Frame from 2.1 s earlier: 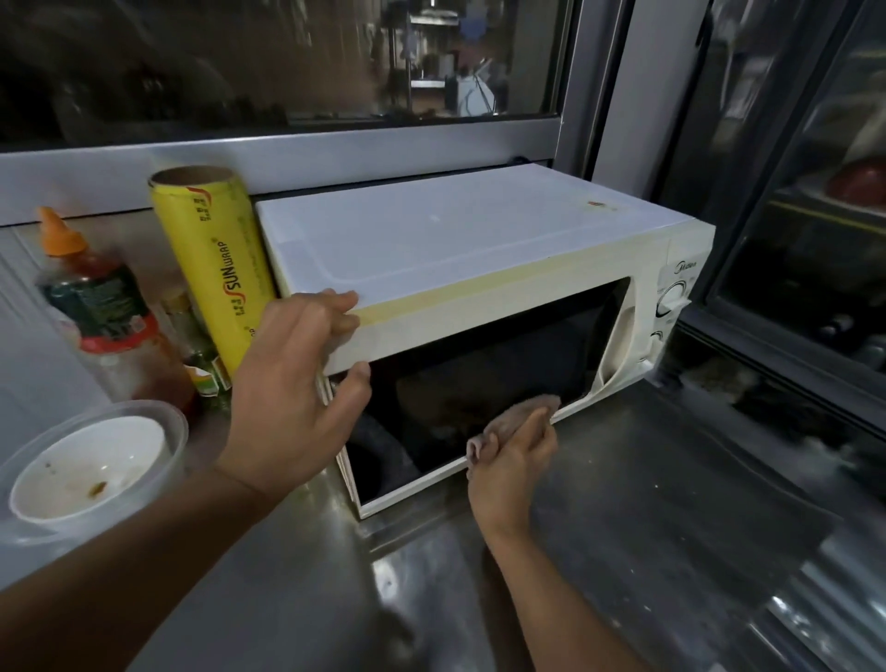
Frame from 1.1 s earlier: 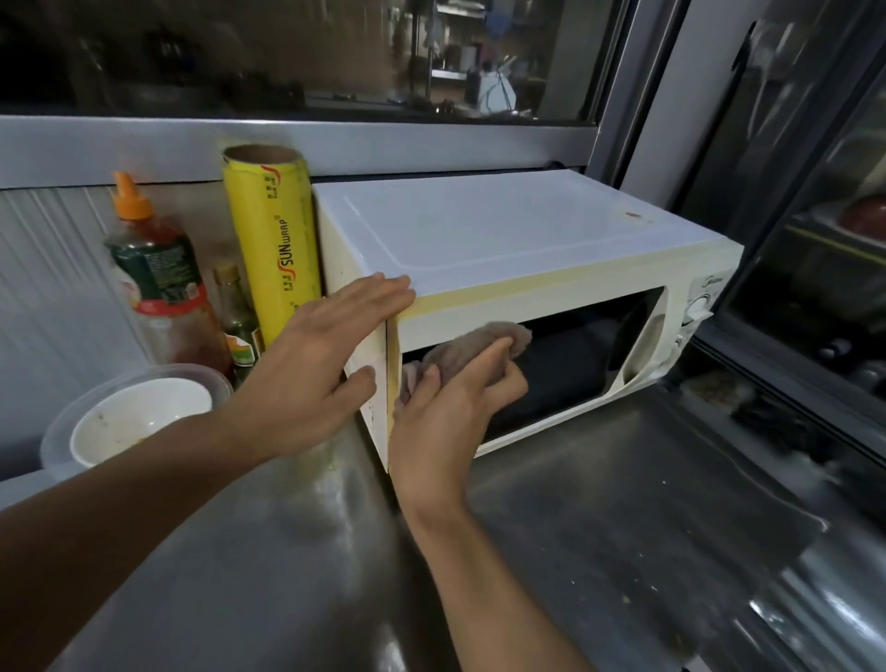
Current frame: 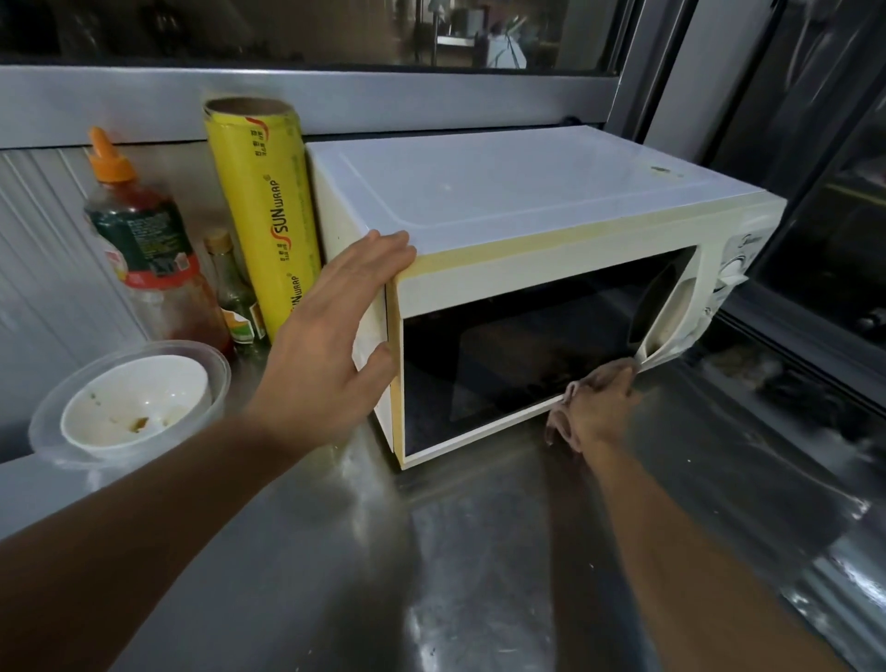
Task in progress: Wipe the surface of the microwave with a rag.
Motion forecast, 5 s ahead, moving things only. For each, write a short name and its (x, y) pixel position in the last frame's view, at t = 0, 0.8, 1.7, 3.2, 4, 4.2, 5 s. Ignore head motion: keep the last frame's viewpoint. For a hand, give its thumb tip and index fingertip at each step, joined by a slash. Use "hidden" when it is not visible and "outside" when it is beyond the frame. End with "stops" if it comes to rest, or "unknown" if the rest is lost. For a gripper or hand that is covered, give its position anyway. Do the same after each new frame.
brown rag: (581, 392) (399, 493) outside (275, 289) (358, 248) (361, 236) (357, 211)
left hand: (378, 345)/(409, 245) (374, 357)/(411, 245) outside/(64, 587) outside/(65, 185) (266, 211)/(332, 159) (264, 220)/(337, 175) (272, 218)/(345, 177)
right hand: (582, 384)/(622, 369) (391, 497)/(425, 440) outside/(503, 602) (271, 339)/(299, 219) (349, 318)/(352, 241) (362, 303)/(337, 222) (333, 262)/(335, 210)

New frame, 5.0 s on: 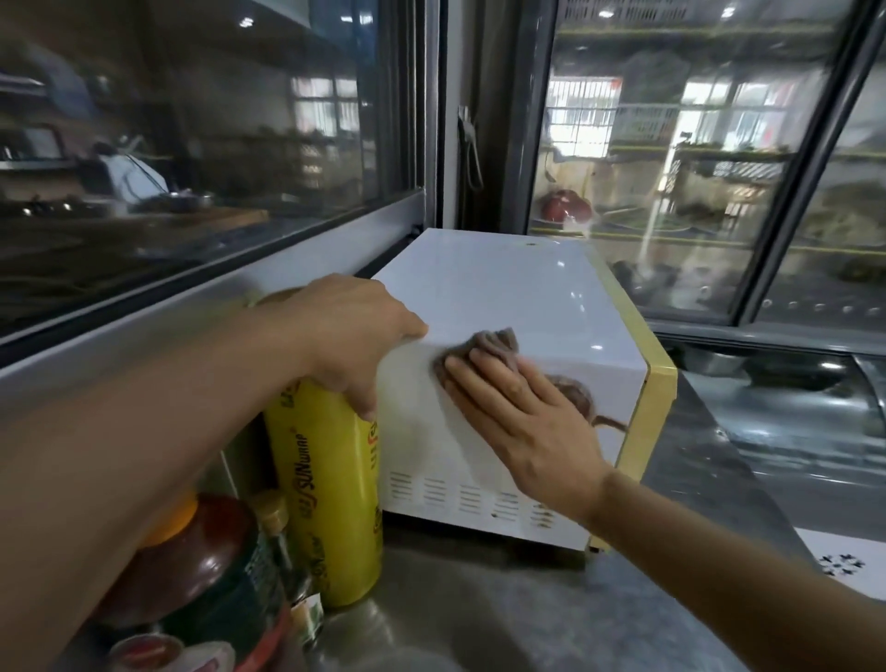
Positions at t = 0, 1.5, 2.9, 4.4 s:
brown rag: (498, 355) (438, 376) (528, 475) (534, 504)
left hand: (380, 419)/(426, 334) (368, 434)/(390, 336) (391, 458)/(465, 319) (412, 434)/(460, 321)
right hand: (490, 416)/(455, 368) (436, 422)/(397, 386) (557, 530)/(502, 493) (559, 539)/(508, 517)

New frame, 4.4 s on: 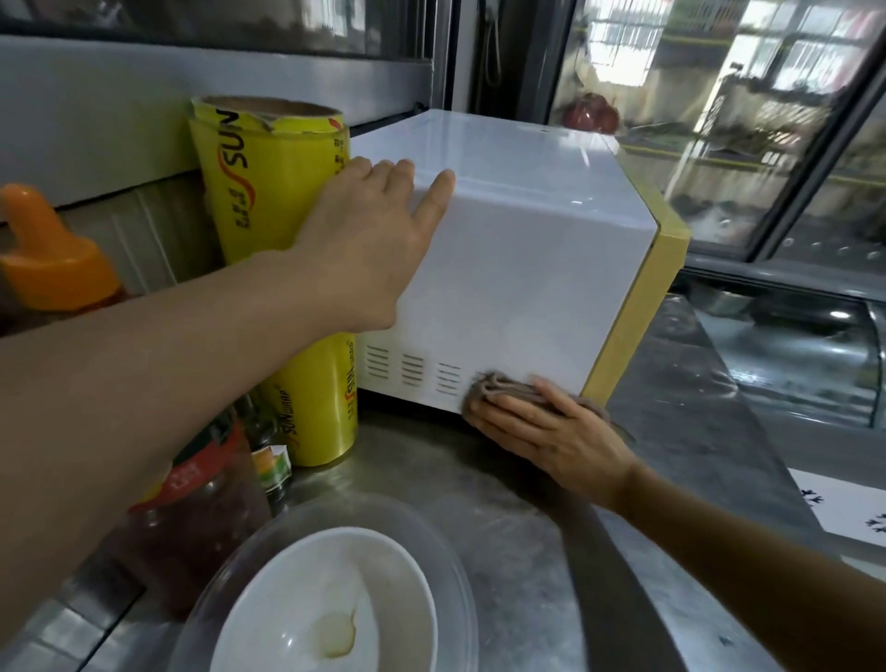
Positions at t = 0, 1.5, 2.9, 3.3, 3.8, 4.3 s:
brown rag: (515, 391) (395, 277) (571, 419) (654, 395) (652, 280) (587, 401)
left hand: (390, 293)/(451, 162) (327, 279)/(408, 170) (381, 287)/(417, 157) (475, 297)/(521, 144) (483, 309)/(522, 168) (483, 316)/(520, 175)
right hand: (536, 425)/(487, 402) (401, 333)/(366, 296) (590, 467)/(548, 441) (655, 436)/(643, 358) (635, 275)/(673, 267) (576, 397)/(609, 384)

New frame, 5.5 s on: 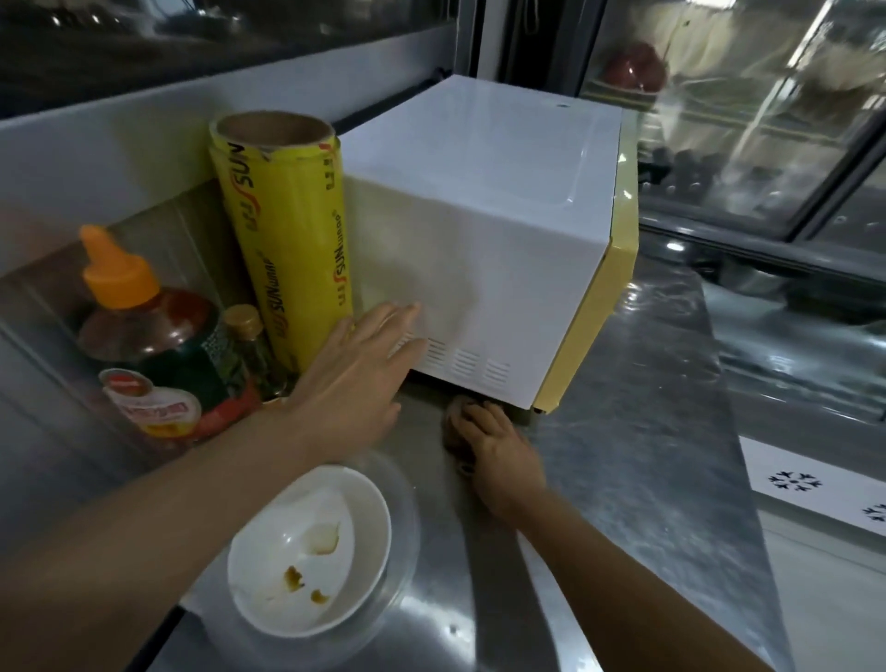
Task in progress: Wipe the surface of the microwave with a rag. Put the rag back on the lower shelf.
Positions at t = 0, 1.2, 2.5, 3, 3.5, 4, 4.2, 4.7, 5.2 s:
brown rag: (460, 427) outside hidden hidden outside outside outside outside outside
left hand: (402, 402)/(426, 336) (578, 494)/(583, 372) unknown
right hand: (468, 455)/(453, 407) (750, 540)/(726, 497) unknown

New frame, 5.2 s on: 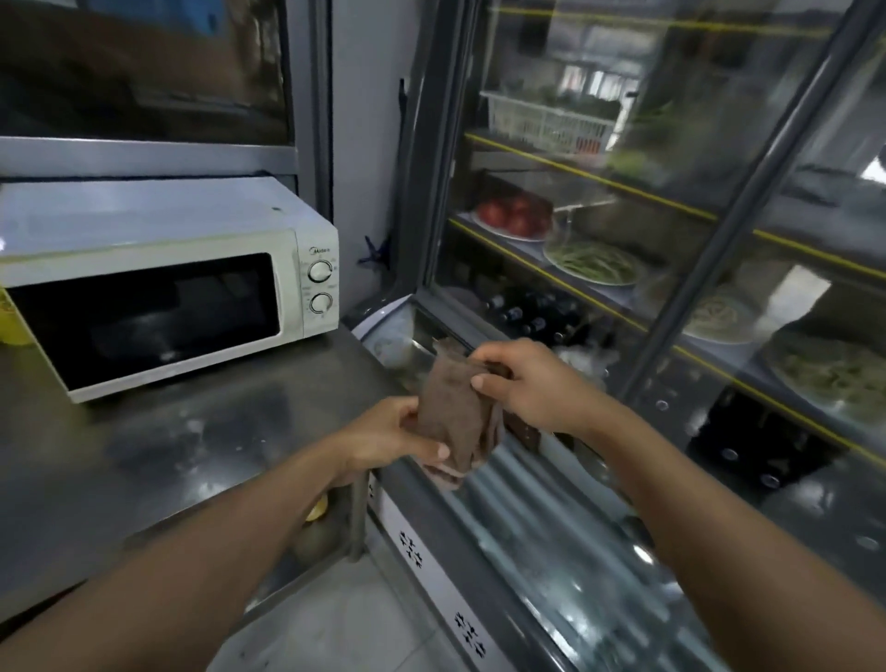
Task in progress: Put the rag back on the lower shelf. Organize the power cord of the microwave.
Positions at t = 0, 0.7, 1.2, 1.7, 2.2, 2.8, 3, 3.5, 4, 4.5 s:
brown rag: (457, 413) (359, 469) (337, 538) (325, 555) (315, 549) (330, 524) (330, 524) (330, 524) (330, 524) hidden
left hand: (447, 454)/(455, 422) (332, 513)/(319, 506) (318, 574)/(305, 565) (310, 571)/(302, 559) (301, 562)/(285, 542) (314, 567)/(290, 552) (321, 552)/(300, 540) (349, 484)/(336, 468) (372, 385)/(341, 367) (359, 296)/(333, 281)
right hand: (470, 375)/(474, 385) (384, 477)/(384, 473) (362, 538)/(363, 539) (343, 542)/(343, 546) (332, 541)/(332, 534) (335, 550)/(344, 521) (343, 534)/(352, 509) (379, 470)/(383, 448) (413, 382)/(416, 350) (401, 303)/(409, 272)

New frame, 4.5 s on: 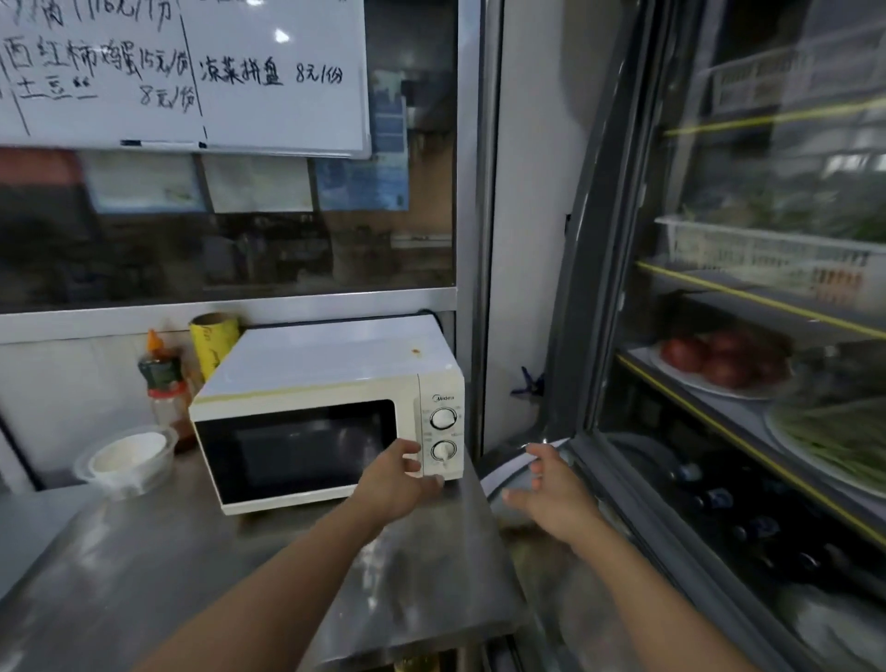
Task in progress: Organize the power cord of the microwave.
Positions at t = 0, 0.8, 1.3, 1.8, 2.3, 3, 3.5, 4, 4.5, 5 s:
black power cord: (429, 314) (429, 314) (429, 314) (429, 314) (454, 349) (495, 319) (512, 274) (501, 258) (478, 252) (485, 226)
left hand: (442, 477)/(422, 449) (430, 353)/(422, 331) (448, 325)/(437, 311) (443, 320)/(437, 304) (441, 319)/(435, 305) (456, 313)/(453, 297) (491, 299)/(491, 287) (489, 274)/(489, 276) (446, 250)/(446, 251) (439, 249)/(440, 250)
right hand: (499, 489)/(523, 444) (469, 382)/(494, 358) (472, 366)/(488, 351) (454, 380)/(463, 370) (447, 399)/(446, 395) (503, 368)/(501, 368) (521, 299)/(518, 299) (507, 280)/(504, 275) (487, 325)/(507, 310) (518, 272)/(515, 279)

